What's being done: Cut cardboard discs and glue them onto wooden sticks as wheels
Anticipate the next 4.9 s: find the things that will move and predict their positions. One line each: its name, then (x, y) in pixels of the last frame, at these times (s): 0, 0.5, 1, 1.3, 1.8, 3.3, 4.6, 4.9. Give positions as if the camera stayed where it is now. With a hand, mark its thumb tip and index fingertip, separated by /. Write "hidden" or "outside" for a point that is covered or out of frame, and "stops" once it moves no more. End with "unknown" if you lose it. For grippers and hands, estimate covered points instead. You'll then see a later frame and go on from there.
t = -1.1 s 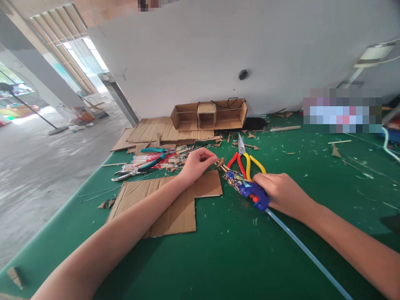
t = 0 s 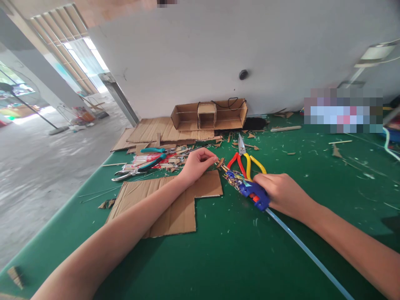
right hand: (252, 190)/(258, 192) (253, 189)/(259, 192) (252, 189)/(259, 192) (253, 187)/(258, 189) (253, 186)/(257, 189) (254, 186)/(249, 179) stops

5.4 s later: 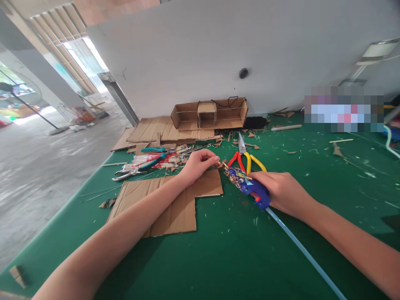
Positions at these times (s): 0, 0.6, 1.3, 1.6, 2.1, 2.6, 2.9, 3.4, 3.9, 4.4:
left hand: (221, 158)/(217, 162) (220, 157)/(213, 163) (219, 156)/(209, 164) (219, 156)/(208, 164) (217, 155)/(213, 160) (218, 155)/(217, 159) (218, 156)/(219, 158) (218, 156)/(221, 157) stops

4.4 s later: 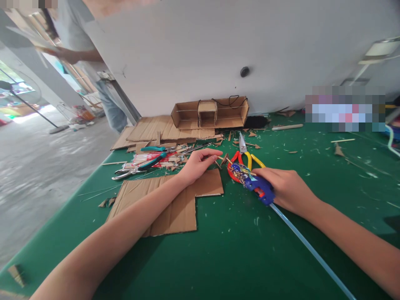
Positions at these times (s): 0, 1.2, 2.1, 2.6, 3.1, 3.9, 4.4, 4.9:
right hand: (256, 185)/(252, 176) (256, 187)/(256, 184) (256, 188)/(258, 187) stops

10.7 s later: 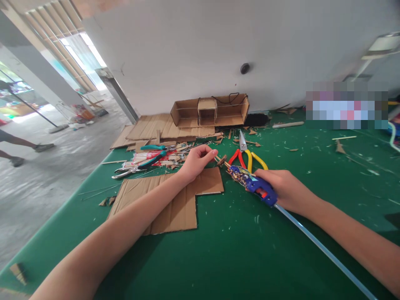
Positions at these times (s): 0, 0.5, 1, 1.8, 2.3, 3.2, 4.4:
blue hot glue gun: (256, 183) (256, 183) (294, 149) (317, 145) (332, 153) stops
cardboard disc on a wooden stick: (222, 161) (220, 160) (217, 152) (230, 146) (233, 144) (226, 134) (202, 119)
scissors with red and yellow handles: (243, 151) (243, 151) (243, 151) (243, 151) (249, 150) (255, 147) (257, 146)
left hand: (218, 151)/(213, 159) (217, 150)/(210, 159) (212, 146)/(210, 152) (226, 139)/(232, 139) (230, 141)/(233, 143) (223, 128)/(226, 127) (199, 113)/(201, 112)
right hand: (254, 188)/(254, 185) (256, 187)/(252, 179) (298, 154)/(305, 135) (310, 146)/(311, 135) (259, 174)/(253, 169) (281, 161)/(272, 156) (203, 145)/(204, 145)

